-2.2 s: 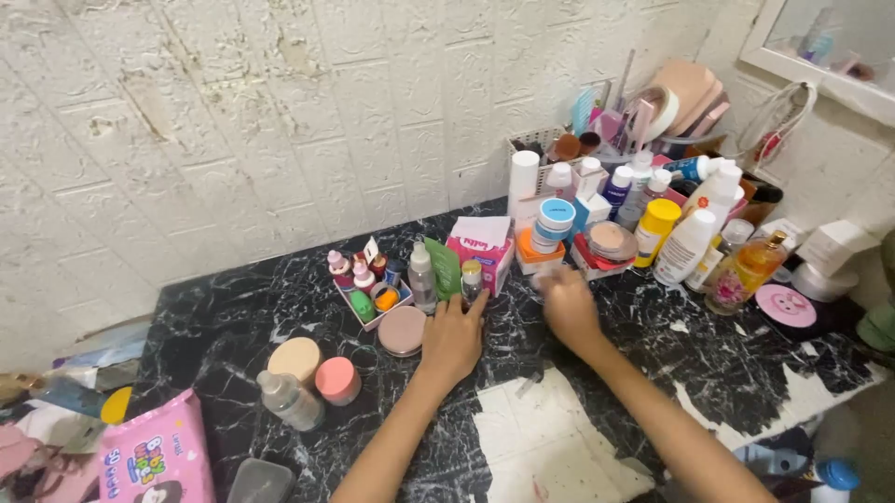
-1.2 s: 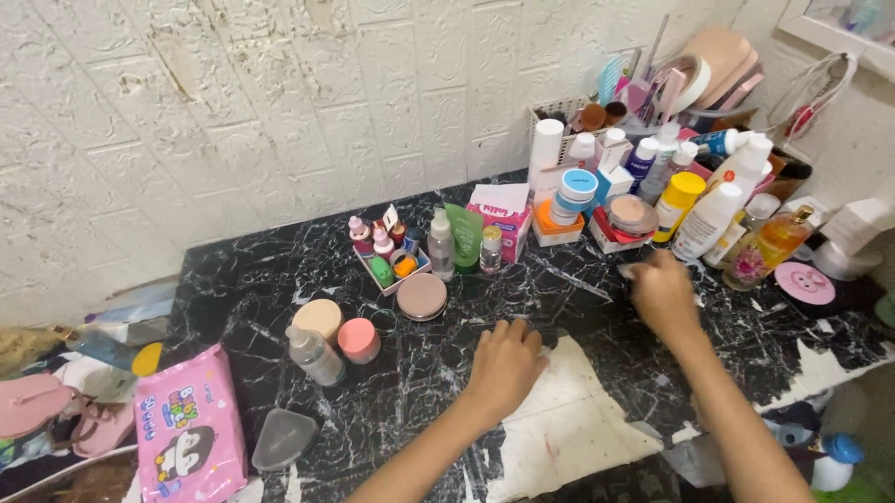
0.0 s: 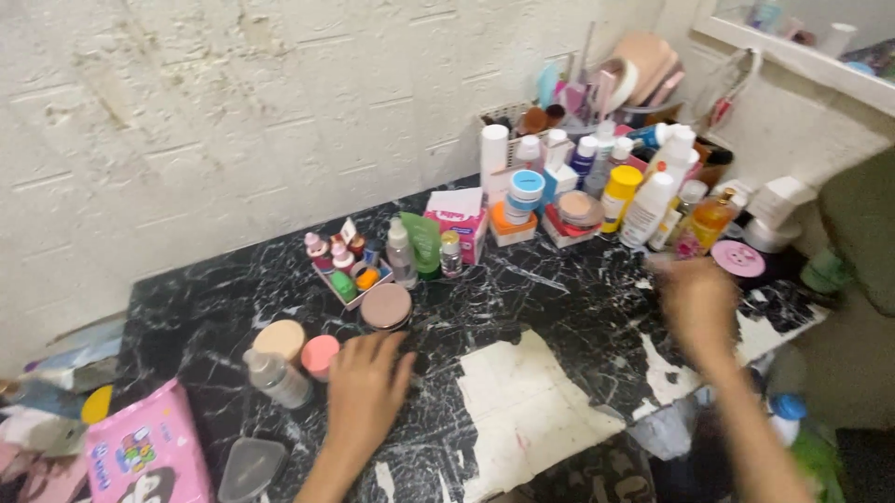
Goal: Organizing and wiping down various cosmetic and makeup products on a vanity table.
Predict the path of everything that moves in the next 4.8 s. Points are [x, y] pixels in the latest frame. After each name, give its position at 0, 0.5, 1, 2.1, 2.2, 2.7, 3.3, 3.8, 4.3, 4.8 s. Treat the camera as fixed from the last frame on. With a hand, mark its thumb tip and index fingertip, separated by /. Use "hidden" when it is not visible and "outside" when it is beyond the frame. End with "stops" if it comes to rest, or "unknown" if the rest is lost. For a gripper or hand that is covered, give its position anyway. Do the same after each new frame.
small crumpled wipe: [657, 264] [573, 340] [594, 306] [455, 413] [504, 339] [465, 324] [381, 362] [350, 377] [392, 438] [414, 414]
left hand: [414, 359]/[403, 333] [397, 362]/[393, 347] [395, 369]/[393, 356] [383, 356]/[381, 346] [382, 356]/[380, 347] [355, 348]/[355, 336] [301, 370]/[302, 353] [264, 473]/[271, 455] [278, 491]/[277, 469] [343, 452]/[328, 402]
right hand: [671, 280]/[657, 268] [596, 355]/[570, 346] [608, 313]/[589, 306] [467, 419]/[464, 415] [506, 353]/[508, 358] [474, 319]/[478, 320] [405, 362]/[386, 363] [361, 380]/[346, 384] [416, 439]/[397, 446] [426, 403]/[426, 405]

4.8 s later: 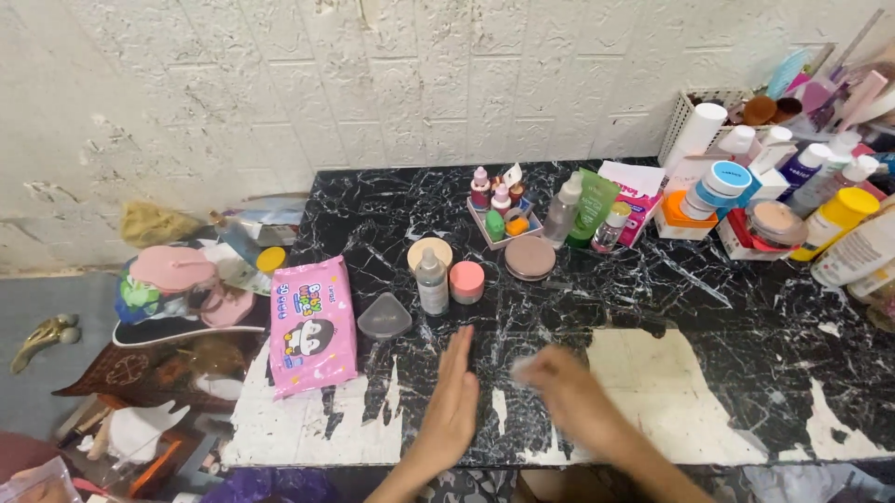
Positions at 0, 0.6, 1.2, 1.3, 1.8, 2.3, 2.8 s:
small crumpled wipe: [523, 369] [540, 380] [481, 430] [500, 429] [638, 374] [455, 412] [693, 294]
left hand: [472, 373]/[463, 327] [420, 360]/[451, 341] [399, 360]/[421, 352] [398, 363]/[420, 353] [402, 365]/[421, 361] [400, 364]/[421, 360] [412, 369]/[427, 368]
right hand: [539, 363]/[536, 366] [544, 400]/[545, 390] [486, 464]/[482, 452] [504, 466]/[506, 456] [635, 384]/[638, 376] [486, 435]/[463, 409] [699, 303]/[682, 294]

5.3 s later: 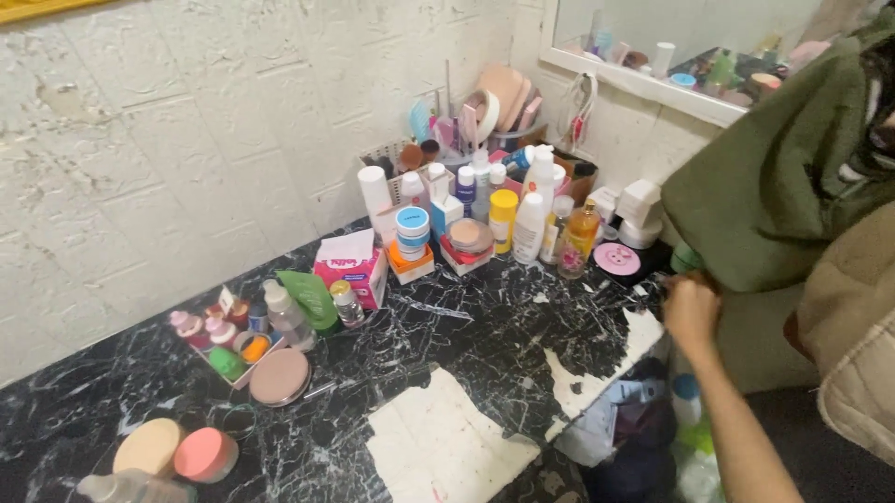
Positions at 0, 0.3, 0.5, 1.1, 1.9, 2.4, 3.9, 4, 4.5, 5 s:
small crumpled wipe: [663, 281] [534, 340] [536, 297] [425, 314] [326, 392] hidden hidden hidden hidden hidden
right hand: [670, 294]/[660, 286] [550, 339]/[548, 336] [539, 310]/[532, 304] [431, 331]/[423, 323] [341, 395]/[333, 391] outside outside outside outside outside

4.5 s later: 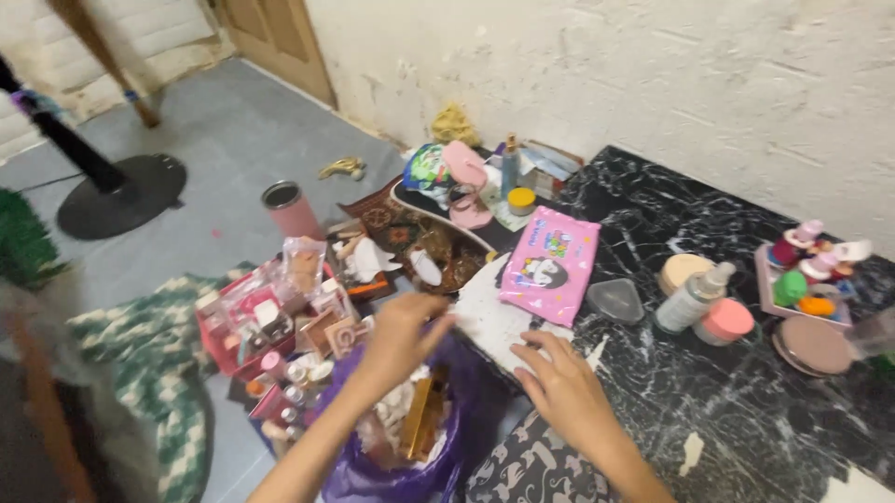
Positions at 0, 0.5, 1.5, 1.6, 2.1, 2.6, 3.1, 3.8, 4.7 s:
white wet wipe sheet: hidden hidden hidden hidden hidden [560, 242] [586, 272] [684, 415] [843, 470]
left hand: [452, 318]/[442, 313] [538, 281]/[539, 268] [534, 238]/[538, 228] [539, 249]/[545, 241] [536, 256]/[543, 250] [557, 221]/[558, 206] [586, 226]/[586, 228] [608, 387]/[617, 339] [864, 465]/[867, 422]
right hand: [521, 373]/[516, 348] [535, 335]/[541, 308] [553, 329]/[552, 322] [553, 329]/[552, 324] [555, 328]/[555, 322] [555, 324]/[552, 314] [582, 301]/[617, 264] [703, 424]/[708, 393] outside/[840, 482]

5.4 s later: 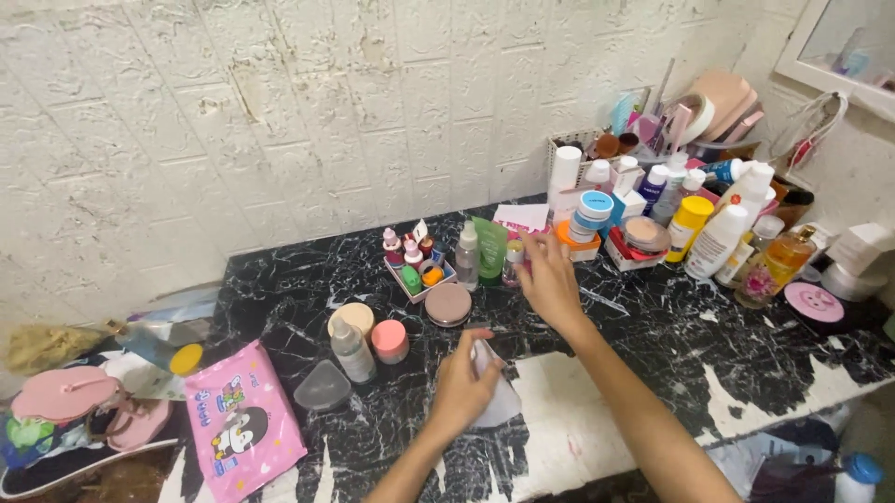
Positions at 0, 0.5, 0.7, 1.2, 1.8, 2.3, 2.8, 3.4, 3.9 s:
white wet wipe sheet: [492, 391] [502, 390] [504, 390] [505, 392] [502, 392] [511, 395] [506, 393] stops
small clear bottle with gold collar: [513, 263] [561, 266] [652, 264] [681, 255] stops
green squeeze tube: [489, 250] [489, 250] [489, 250] [489, 250] [490, 244] [778, 292] [809, 281] stops
clear spray bottle: [467, 257] [467, 257] [467, 257] [467, 257] [467, 257] [467, 257] [467, 257] [466, 253] [589, 273]
left hand: [498, 360]/[489, 335] [504, 359]/[502, 349] [507, 360]/[505, 351] [504, 359]/[504, 351] [504, 358]/[504, 352] [509, 363]/[509, 355] [501, 361]/[502, 354] stops
right hand: [516, 267]/[522, 238] [565, 258]/[581, 240] [648, 251]/[665, 235] [688, 246]/[699, 235] [498, 244]/[507, 235] [795, 281]/[802, 294] [830, 284]/[852, 287] [457, 259]/[482, 211] [576, 266]/[594, 251]

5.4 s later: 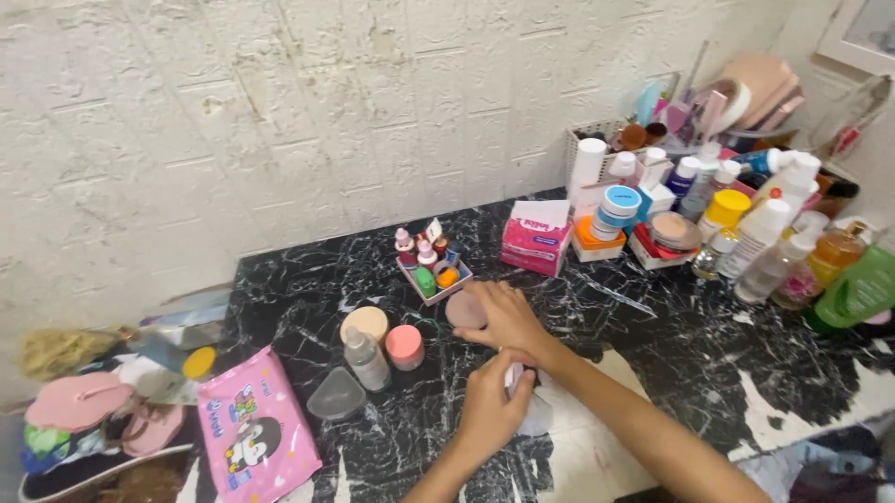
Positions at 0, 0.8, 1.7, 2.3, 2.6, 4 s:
round taupe powder compact: [466, 310] [774, 333] [786, 323] stops
small tray of lip tints: [432, 270] [432, 270] [435, 268] [496, 307] [561, 319] [580, 308]
orange boxed jar stacked with blue jars: [606, 225] [606, 225] [606, 225] [606, 225] [606, 225] [710, 288]
left hand: [531, 372]/[529, 362] [535, 376]/[536, 369] [535, 374]/[537, 365] [539, 375]/[538, 366] [538, 375]/[537, 367] [550, 332]/[538, 313]
right hand: [461, 333]/[473, 285] [747, 341]/[795, 338] [465, 308]/[461, 271] [534, 328]/[537, 316] [606, 334]/[605, 321] [686, 323]/[726, 322]

